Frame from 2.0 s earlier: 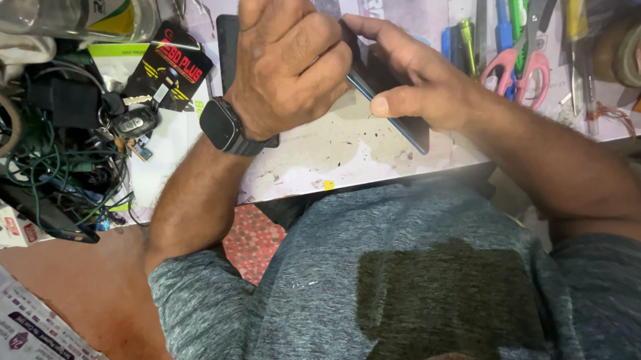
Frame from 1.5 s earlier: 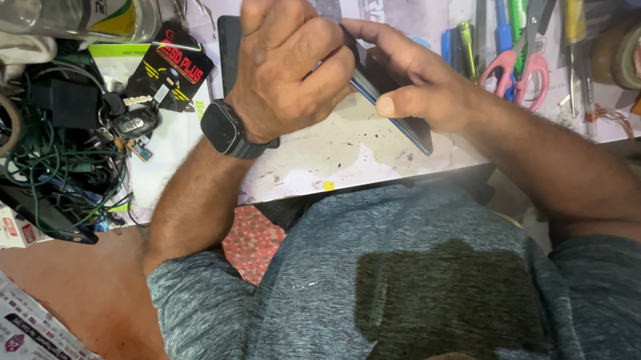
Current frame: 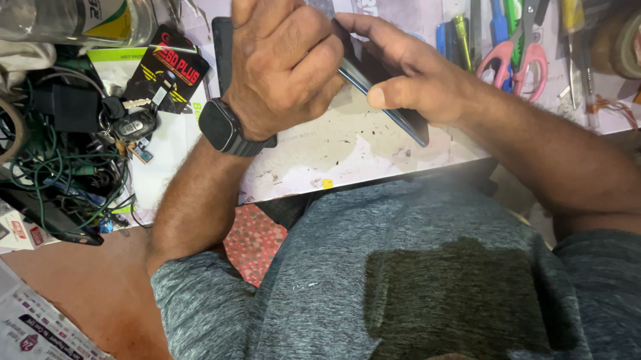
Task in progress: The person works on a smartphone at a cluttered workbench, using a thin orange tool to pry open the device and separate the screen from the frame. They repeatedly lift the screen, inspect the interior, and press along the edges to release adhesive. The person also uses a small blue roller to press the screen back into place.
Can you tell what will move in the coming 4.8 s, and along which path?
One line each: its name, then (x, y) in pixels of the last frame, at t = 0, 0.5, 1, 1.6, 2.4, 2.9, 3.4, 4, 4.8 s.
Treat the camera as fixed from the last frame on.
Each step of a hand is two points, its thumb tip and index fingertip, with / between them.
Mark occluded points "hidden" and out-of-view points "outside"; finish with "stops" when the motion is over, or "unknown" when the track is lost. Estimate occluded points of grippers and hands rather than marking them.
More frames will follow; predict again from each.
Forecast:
blue-edged smartphone: (379, 80) (377, 78) (363, 81) (364, 80) (367, 89) (368, 79) (365, 75) (372, 86) (378, 98)
left hand: (325, 64)/(325, 52) (330, 65)/(327, 50) (349, 91)/(303, 53) (345, 101)/(305, 53) (351, 114)/(310, 72) (336, 90)/(305, 66) (330, 85)/(305, 64) (347, 103)/(308, 79) (354, 105)/(315, 72)
right hand: (374, 101)/(341, 22) (373, 101)/(339, 18) (371, 119)/(335, 12) (378, 123)/(336, 9) (385, 131)/(332, 26) (381, 133)/(347, 8) (375, 129)/outside (386, 132)/(336, 16) (401, 129)/(329, 48)

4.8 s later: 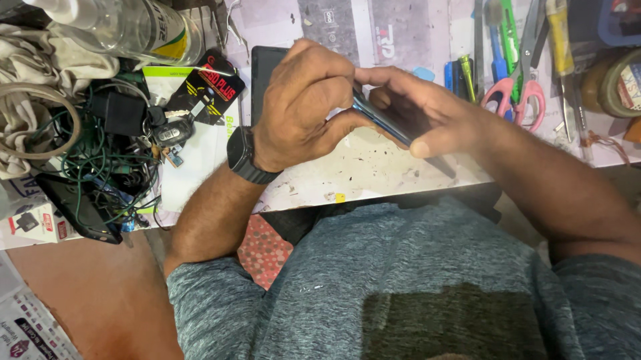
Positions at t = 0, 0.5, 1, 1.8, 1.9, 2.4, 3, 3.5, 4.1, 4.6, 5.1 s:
blue-edged smartphone: (397, 123) (395, 123) (392, 115) (395, 111) (395, 111) (393, 110) (389, 107) (389, 109) stops
left hand: (375, 128)/(346, 97) (366, 116)/(348, 89) (370, 110)/(341, 76) (363, 101)/(361, 94) (356, 104)/(363, 98) (354, 113)/(369, 107) (351, 104)/(370, 95) (355, 105)/(368, 100) (356, 99)/(367, 96) (363, 95)/(370, 92) (366, 97)/(372, 95)
right hand: (415, 151)/(355, 80) (406, 148)/(356, 76) (402, 138)/(363, 63) (401, 134)/(367, 54) (401, 135)/(367, 54) (399, 137)/(366, 56) (394, 131)/(367, 50) (393, 134)/(366, 53) (392, 130)/(365, 54) (394, 126)/(363, 55) (394, 125)/(361, 58)

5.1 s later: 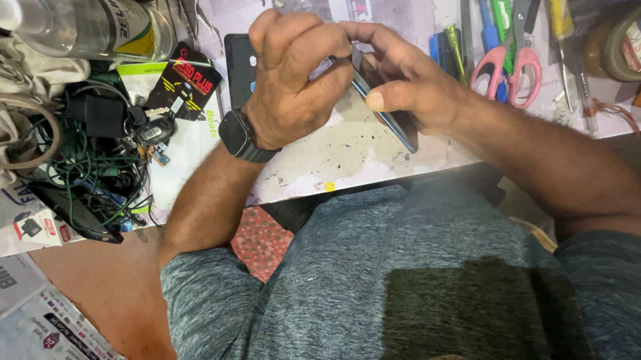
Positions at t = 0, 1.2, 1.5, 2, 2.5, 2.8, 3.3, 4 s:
left hand: (342, 73)/(347, 70) (339, 78)/(329, 52) (370, 111)/(361, 72) (374, 122)/(387, 103) (375, 125)/(373, 85) (368, 124)/(371, 88) (363, 120)/(369, 96) (385, 142)/(390, 127)
right hand: (374, 102)/(337, 31) (373, 96)/(332, 39) (372, 81)/(334, 59) (378, 71)/(341, 45) (370, 72)/(339, 50) (375, 74)/(340, 44) (373, 80)/(337, 43) (358, 86)/(349, 70)

